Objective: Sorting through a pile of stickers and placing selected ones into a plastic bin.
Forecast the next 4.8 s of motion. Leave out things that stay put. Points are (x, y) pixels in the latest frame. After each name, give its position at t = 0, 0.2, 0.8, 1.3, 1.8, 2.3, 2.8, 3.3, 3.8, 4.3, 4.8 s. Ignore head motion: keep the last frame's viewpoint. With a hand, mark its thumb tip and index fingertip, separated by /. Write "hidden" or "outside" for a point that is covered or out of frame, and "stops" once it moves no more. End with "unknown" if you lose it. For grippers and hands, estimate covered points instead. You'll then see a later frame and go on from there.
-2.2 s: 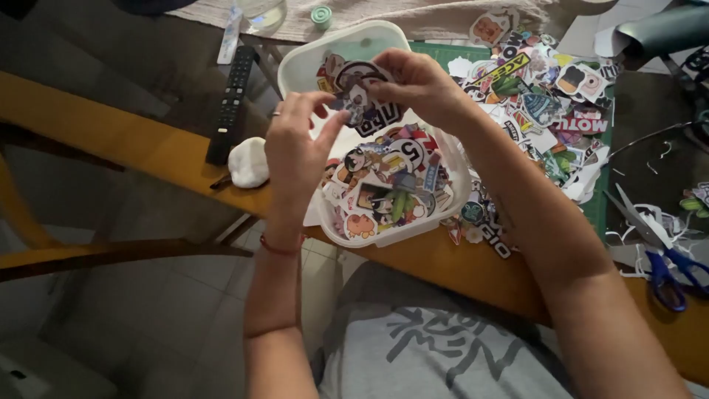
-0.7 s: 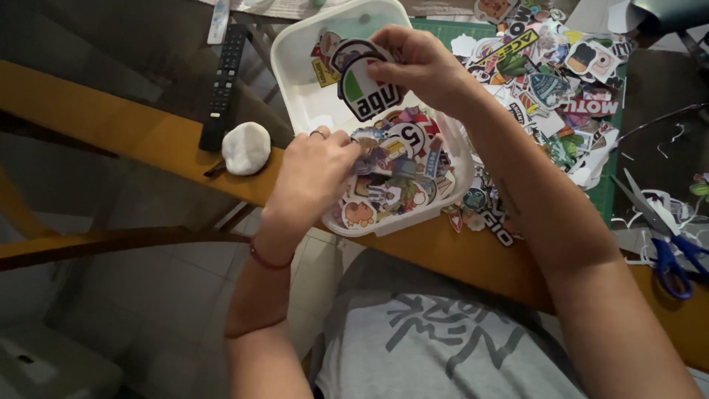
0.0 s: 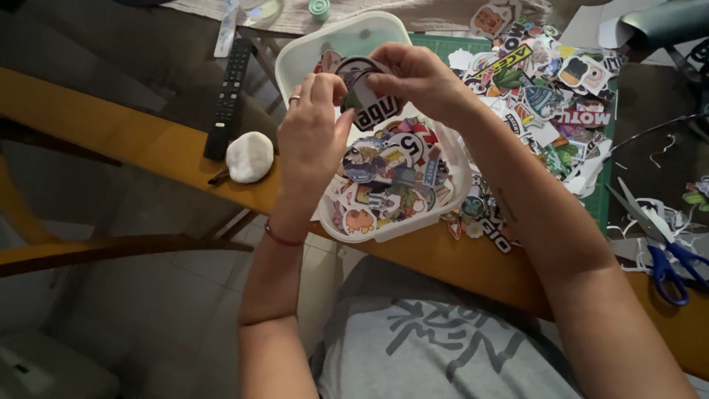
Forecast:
handful of assorted stickers: (348, 73) (345, 72) (346, 63) (351, 74) (351, 76) (353, 77) (355, 78) (359, 94) (354, 86) (361, 98) (360, 100)
AGV logo sticker: (370, 101) (367, 97) (349, 94) (363, 170) (367, 161) (367, 161) (358, 171) (341, 171) stops
flowering cactus sticker: hidden hidden (360, 117) (363, 97) (363, 93) (388, 176) (385, 178) (385, 178) hidden hidden hidden
black and white eye sticker: hidden hidden hidden (354, 69) (353, 72) (355, 70) (356, 71) (344, 77) (382, 177) stops
red Vans sticker: hidden hidden hidden hidden hidden hidden hidden (364, 87) (358, 78) (352, 85) (343, 52)
yellow Ferrari sticker: hidden hidden hidden (327, 83) (327, 87) (328, 85) (328, 86) (328, 91) (329, 97) (333, 106) (337, 115)
left hand: (353, 113)/(339, 97) (349, 104)/(338, 100) (327, 93)/(321, 89) (351, 158)/(361, 143) (364, 112)/(352, 123) (372, 181)/(366, 179) (361, 159)/(351, 149) (339, 84)/(325, 76) (372, 176)/(376, 173) (353, 95)/(340, 76) (332, 67)/(319, 103)
right hand: (369, 82)/(367, 79) (371, 73)/(367, 79) (375, 68)/(369, 68) (373, 70)/(371, 65) (372, 73)/(370, 68) (375, 71)/(372, 67) (373, 72)/(370, 69) (368, 87)/(364, 81) (369, 79)/(367, 72) (364, 86)/(363, 84) (367, 88)/(362, 78)

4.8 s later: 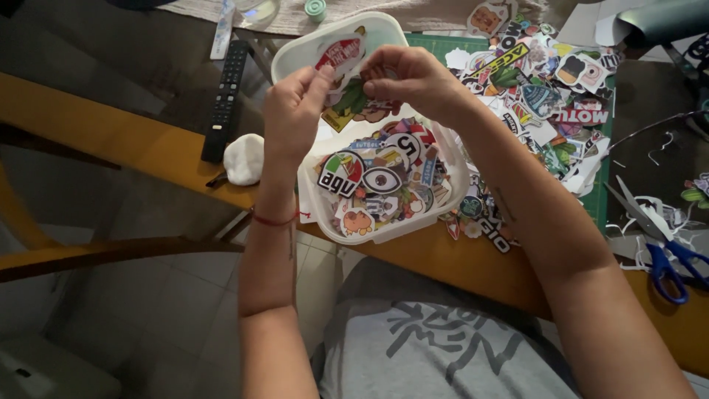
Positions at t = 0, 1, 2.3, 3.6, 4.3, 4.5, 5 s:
handful of assorted stickers: (359, 102) (361, 94) (362, 94) (364, 102) (370, 107) (369, 113) (370, 116)
red Vans sticker: (341, 54) (376, 144) (361, 151) stops
yellow 46 sticker: hidden (383, 185) (387, 212) stops
leafy plant sticker with striped pot: (353, 96) (356, 87) (356, 87) (355, 94) (362, 87) (366, 78) (394, 152)
yellow Ferrari sticker: (336, 117) (339, 107) (338, 107) hidden (353, 118) (353, 114) (355, 111)
left hand: (329, 70)/(318, 106) (366, 149)/(364, 149) (375, 205)/(368, 194) (355, 103)/(366, 71) (363, 110)/(365, 105) (362, 108)/(371, 97) (365, 110)/(374, 95)
right hand: (365, 90)/(360, 80) (369, 77)/(370, 72) (373, 78)/(371, 72) (376, 64)/(367, 78) (387, 80)/(395, 82) (391, 63)/(388, 59) (400, 134)/(406, 132)

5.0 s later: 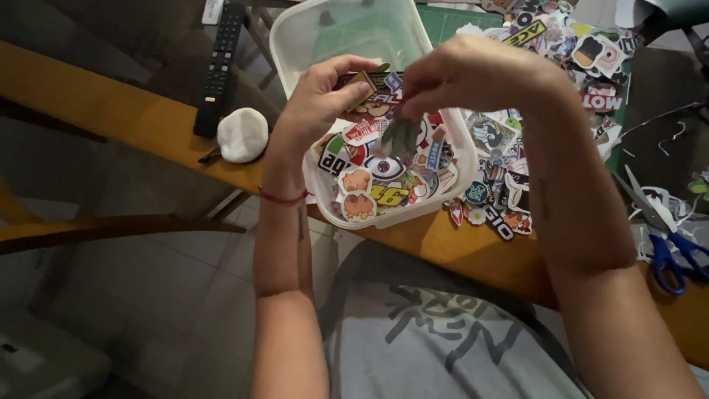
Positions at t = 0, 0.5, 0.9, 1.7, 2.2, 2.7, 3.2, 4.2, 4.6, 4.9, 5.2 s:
leafy plant sticker with striped pot: (400, 133) (390, 157) stops
black and yellow Scott sticker: (383, 81) (387, 79) (378, 78) (417, 117) (409, 179) stops
cactus sticker with red pot: hidden hidden hidden (386, 73) (385, 71) (408, 55) (422, 155) stops
cartoon man with sunglasses sticker: (377, 107) (376, 103) (376, 105) (379, 103) (380, 102) (379, 105) (383, 104) (402, 119) stops
red O'Neal lettering sticker: hidden hidden hidden (381, 93) (384, 91) (383, 95) (382, 90) (406, 99) (414, 126) stops
yellow Ferrari sticker: (359, 88) (358, 87) (358, 86) (361, 81) (357, 83) (354, 92) (359, 94) (362, 126) (363, 142) (364, 158) (368, 162)
left hand: (370, 86)/(380, 70) (370, 83)/(381, 66) (370, 85)/(380, 71) (370, 83)/(381, 66) (366, 91)/(380, 62) (366, 94)/(382, 68) (369, 92)/(384, 64) (383, 111)/(391, 109) (384, 128)/(389, 122) (361, 151)/(369, 130) (358, 166)/(362, 160)
right hand: (407, 113)/(412, 112) (403, 120)/(427, 119) (395, 85)/(410, 74) (458, 90)/(451, 90) (415, 86)/(434, 81) (445, 38)/(447, 48) (386, 86)/(391, 79) (419, 87)/(417, 95) (421, 91)/(417, 86) (419, 86)/(418, 72) (418, 85)/(417, 69)

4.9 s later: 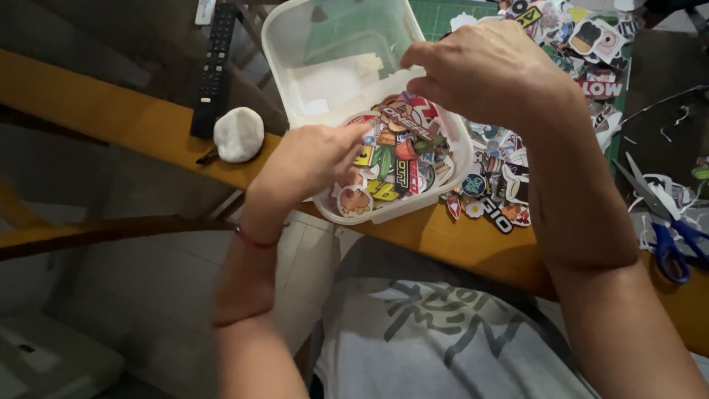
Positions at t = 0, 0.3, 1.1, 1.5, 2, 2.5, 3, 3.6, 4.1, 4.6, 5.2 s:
yellow Ferrari sticker: (361, 155) (365, 160) (329, 135) hidden hidden hidden hidden hidden hidden hidden hidden
left hand: (358, 149)/(365, 126) (355, 164)/(359, 158) (341, 186)/(341, 184) (350, 165)/(347, 159) (394, 107)/(404, 78) (394, 126)/(401, 91) (397, 129)/(405, 96) stops
right hand: (413, 80)/(412, 66) (412, 79)/(411, 63) (488, 51)/(478, 15) unknown

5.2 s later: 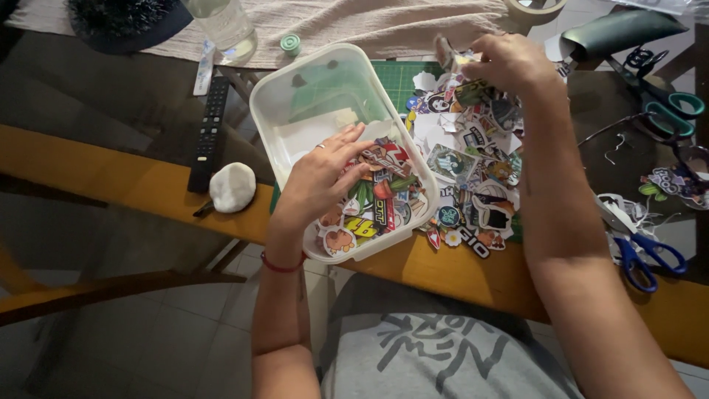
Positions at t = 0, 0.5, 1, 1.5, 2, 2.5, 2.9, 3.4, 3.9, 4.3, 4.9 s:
translucent plastic bin: (343, 152) (343, 152) (343, 152) (343, 152) (343, 152) (343, 152) (343, 152) (343, 152) (343, 147) (327, 125) (316, 112)
orange cartoon sticker with white back: (445, 52) (429, 69) stops
left hand: (369, 169)/(374, 143) (370, 168)/(374, 142) (369, 167)/(375, 141) (368, 166)/(374, 140) (370, 166)/(374, 140) (369, 167)/(375, 140) (369, 166)/(375, 140) (369, 167)/(375, 139) (326, 155)/(356, 127) (306, 123)/(341, 113) (302, 103)/(331, 105)
right hand: (463, 69)/(474, 54) (507, 38)/(501, 31) (533, 63)/(537, 47) (507, 58)/(502, 47) (505, 52)/(507, 43) (510, 39)/(509, 39) (463, 85)/(462, 73) (458, 111)/(468, 78) (464, 111)/(469, 82) (467, 108)/(468, 78) (454, 99)/(456, 72)

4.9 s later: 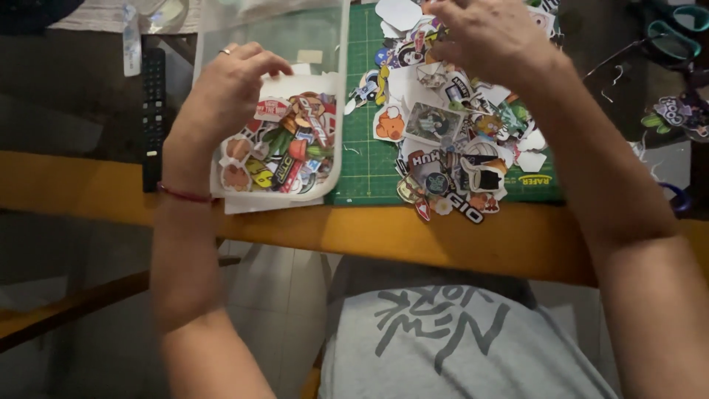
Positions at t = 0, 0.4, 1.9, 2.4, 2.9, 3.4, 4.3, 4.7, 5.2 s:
left hand: (253, 77)/(287, 75) (247, 82)/(285, 68) (258, 76)/(273, 56) (260, 75)/(273, 57) (261, 78)/(274, 60) (264, 75)/(274, 60) (244, 65)/(247, 33) (342, 215)/(365, 202) (385, 211)/(398, 198)
right hand: (432, 49)/(432, 13) (361, 93)/(357, 78) (360, 107)/(361, 103) (349, 106)/(356, 92) (351, 103)/(356, 96) (357, 108)/(365, 104) (363, 105)/(368, 113) (353, 109)/(373, 110) (376, 101)/(380, 95)

